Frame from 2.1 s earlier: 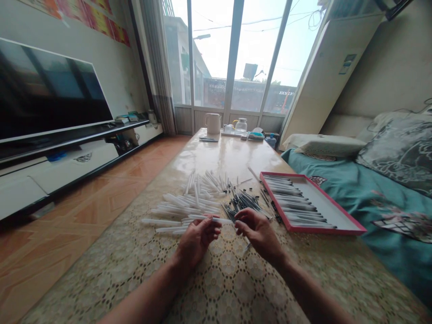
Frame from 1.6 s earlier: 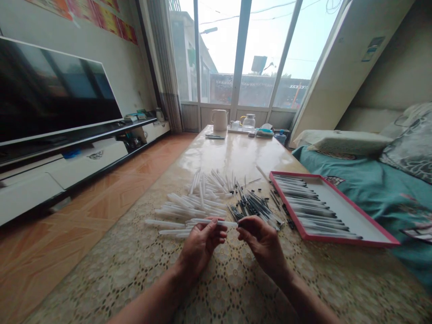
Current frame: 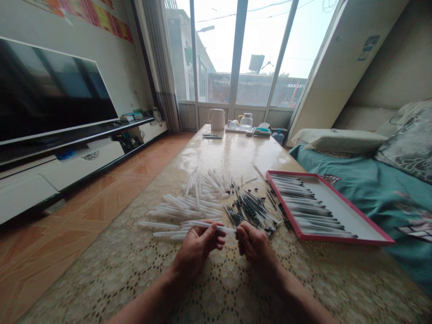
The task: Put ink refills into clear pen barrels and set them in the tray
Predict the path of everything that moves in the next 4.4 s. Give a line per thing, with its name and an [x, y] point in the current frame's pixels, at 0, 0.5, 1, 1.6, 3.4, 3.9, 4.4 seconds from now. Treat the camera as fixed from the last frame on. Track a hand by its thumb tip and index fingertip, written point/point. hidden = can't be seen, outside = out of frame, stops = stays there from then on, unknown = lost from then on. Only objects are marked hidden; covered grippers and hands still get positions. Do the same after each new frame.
clear pen barrel: [219, 229] [217, 227] [217, 226] [217, 226] [242, 216] [240, 222] [235, 228]
left hand: [218, 224]/[222, 226] [217, 224]/[221, 224] [217, 224]/[221, 225] [217, 224]/[221, 225] [219, 217]/[224, 218] [212, 197]/[213, 200] [208, 225]/[202, 225]
right hand: [238, 229]/[238, 241] [238, 231]/[237, 237] [237, 232]/[237, 238] [237, 231]/[236, 237] [246, 223]/[243, 222] [247, 229]/[245, 230] [241, 232]/[240, 237]

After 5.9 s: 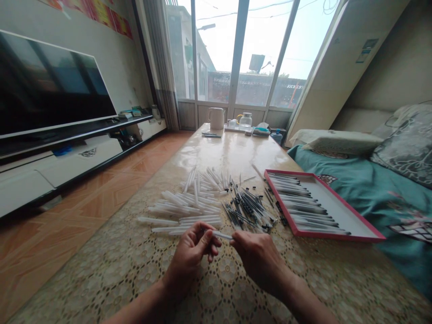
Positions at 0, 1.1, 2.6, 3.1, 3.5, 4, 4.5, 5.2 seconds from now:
clear pen barrel: [226, 237] [304, 187] hidden hidden hidden hidden hidden hidden
pile of translucent pen barrels: [187, 201] [187, 201] [194, 205] [192, 212] [184, 217] [182, 218] [182, 220] [178, 220]
left hand: [215, 232]/[213, 234] [220, 230]/[220, 227] [202, 185]/[195, 170] [192, 190]/[199, 175] [198, 202]/[194, 171] [173, 214]/[169, 180] [186, 195]/[189, 188] [175, 192]/[181, 187]
right hand: [234, 242]/[237, 251] [306, 191]/[301, 190] [204, 175]/[212, 169] [203, 202]/[202, 176] [202, 212]/[198, 179] [202, 210]/[196, 189] [206, 205]/[197, 191] [212, 195]/[205, 187]

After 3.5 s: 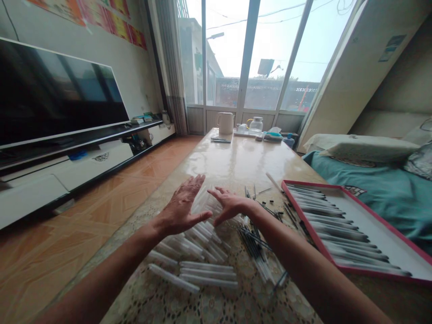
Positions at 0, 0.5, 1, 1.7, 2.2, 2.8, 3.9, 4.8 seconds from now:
pile of translucent pen barrels: [196, 241] [193, 239] [194, 243] [191, 243] [192, 244] [192, 256] [214, 235] [218, 232]
pile of black ink refills: [256, 238] [256, 238] [256, 238] [256, 238] [256, 238] [256, 238] [256, 238] [275, 232]
left hand: [211, 219]/[206, 182] [182, 231]/[178, 191] [196, 209]/[200, 200] [185, 206]/[191, 199] [177, 210]/[184, 199] outside/[209, 308] [184, 267]/[202, 212] [189, 252]/[199, 202]
right hand: [214, 230]/[209, 189] [214, 227]/[207, 200] [218, 220]/[208, 203] [226, 210]/[218, 201] [209, 257]/[199, 248] outside/[218, 263] [225, 300]/[212, 268] [250, 226]/[242, 209]

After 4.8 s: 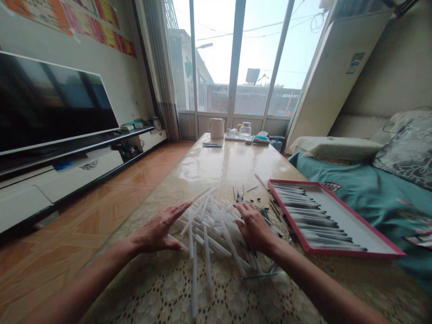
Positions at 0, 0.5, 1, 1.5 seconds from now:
pile of translucent pen barrels: [209, 229] [207, 229] [205, 230] [202, 234]
right hand: [239, 222]/[231, 208] [227, 208]/[222, 206] [237, 197]/[236, 200] [227, 238]/[219, 236]

